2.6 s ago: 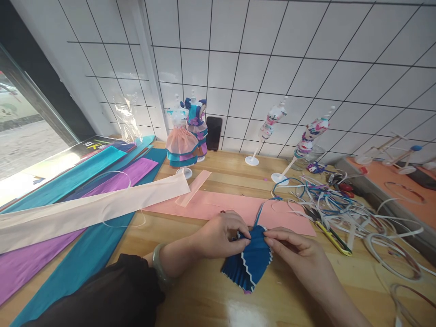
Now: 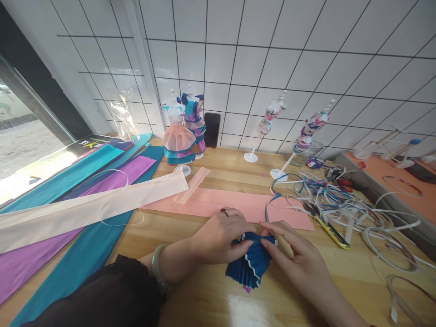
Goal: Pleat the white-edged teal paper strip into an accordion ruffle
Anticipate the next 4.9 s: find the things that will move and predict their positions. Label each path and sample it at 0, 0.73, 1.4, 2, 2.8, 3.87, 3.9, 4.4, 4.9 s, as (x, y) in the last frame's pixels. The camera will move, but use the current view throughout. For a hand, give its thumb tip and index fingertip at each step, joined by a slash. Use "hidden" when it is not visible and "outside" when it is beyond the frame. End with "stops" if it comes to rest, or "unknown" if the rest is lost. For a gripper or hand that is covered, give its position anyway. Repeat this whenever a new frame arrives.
white-edged teal pleated paper strip: (251, 262) (250, 260) (252, 257) (251, 253) (255, 247) (254, 251) stops
left hand: (250, 242)/(262, 234) (252, 236)/(256, 238) (251, 233)/(255, 216) (255, 227)/(262, 226) (252, 227)/(254, 221) (255, 233)/(255, 223) (255, 232)/(254, 223) (251, 226)/(249, 223) (250, 225)/(250, 225)
right hand: (266, 241)/(258, 227) (266, 239)/(258, 232) (270, 241)/(264, 225) (269, 247)/(264, 231) (272, 230)/(270, 213) (266, 237)/(262, 228) (266, 236)/(262, 229) (269, 235)/(264, 229) (270, 233)/(266, 227)

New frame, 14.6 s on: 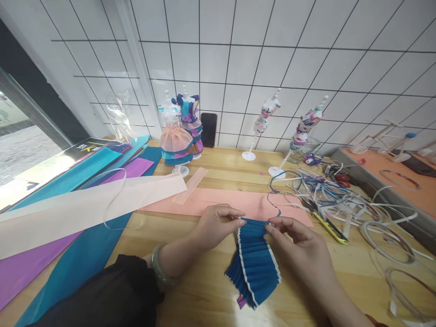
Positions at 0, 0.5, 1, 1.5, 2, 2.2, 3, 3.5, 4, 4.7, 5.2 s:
white-edged teal pleated paper strip: (256, 263) (257, 263) (257, 269) (257, 274) (258, 275) (259, 275) (259, 274) (259, 274) (261, 275) (259, 274) (253, 267)
thin teal offcut strip: (275, 206) (275, 206) (275, 206) (275, 206) (275, 206) (275, 206) (275, 206) (263, 216) (299, 220) (330, 237) (330, 237)
left hand: (246, 222)/(247, 217) (247, 224)/(244, 225) (251, 232)/(251, 220) (251, 234)/(249, 233) (251, 235)/(250, 231) (250, 232)/(249, 230) (250, 232)/(248, 232) (252, 235)/(250, 234) (251, 231)/(251, 224) (254, 230)/(253, 212) (250, 222)/(247, 205)
right hand: (269, 228)/(269, 225) (270, 228)/(269, 228) (265, 230)/(265, 229) (260, 234)/(258, 223) (262, 234)/(258, 221) (263, 234)/(260, 221) (264, 234)/(260, 226) (272, 220)/(259, 212) (307, 204)/(290, 208) (258, 232)/(251, 218) (263, 227)/(258, 215)

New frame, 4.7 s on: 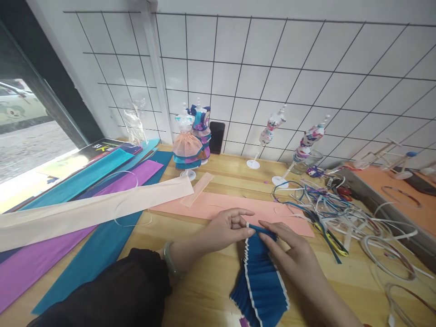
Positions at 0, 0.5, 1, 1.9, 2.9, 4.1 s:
white-edged teal pleated paper strip: (261, 277) (255, 270) (252, 270) stops
left hand: (258, 234)/(256, 217) (254, 227)/(251, 211) (254, 228)/(250, 210) (254, 228)/(248, 222) (247, 223)/(245, 211) (244, 224)/(246, 211)
right hand: (261, 238)/(255, 223) (266, 232)/(261, 222) (265, 237)/(258, 224) (263, 237)/(255, 229) (267, 238)/(261, 234) (266, 237)/(260, 237)

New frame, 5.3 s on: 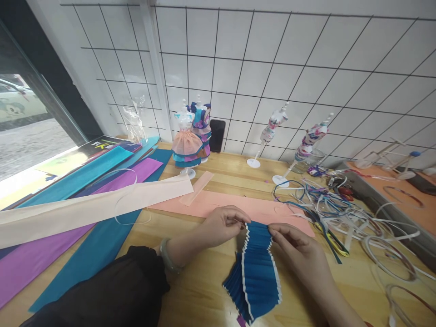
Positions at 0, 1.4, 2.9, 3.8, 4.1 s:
white-edged teal pleated paper strip: (257, 272) (253, 271) (253, 272) (260, 262) (271, 248)
left hand: (248, 227)/(252, 226) (249, 231)/(250, 222) (253, 236)/(255, 226) (256, 239)/(263, 222) (268, 307)/(275, 255)
right hand: (272, 232)/(268, 232) (263, 241)/(261, 226) (262, 242)/(251, 231) (287, 231)/(280, 227) (305, 221)/(298, 218)

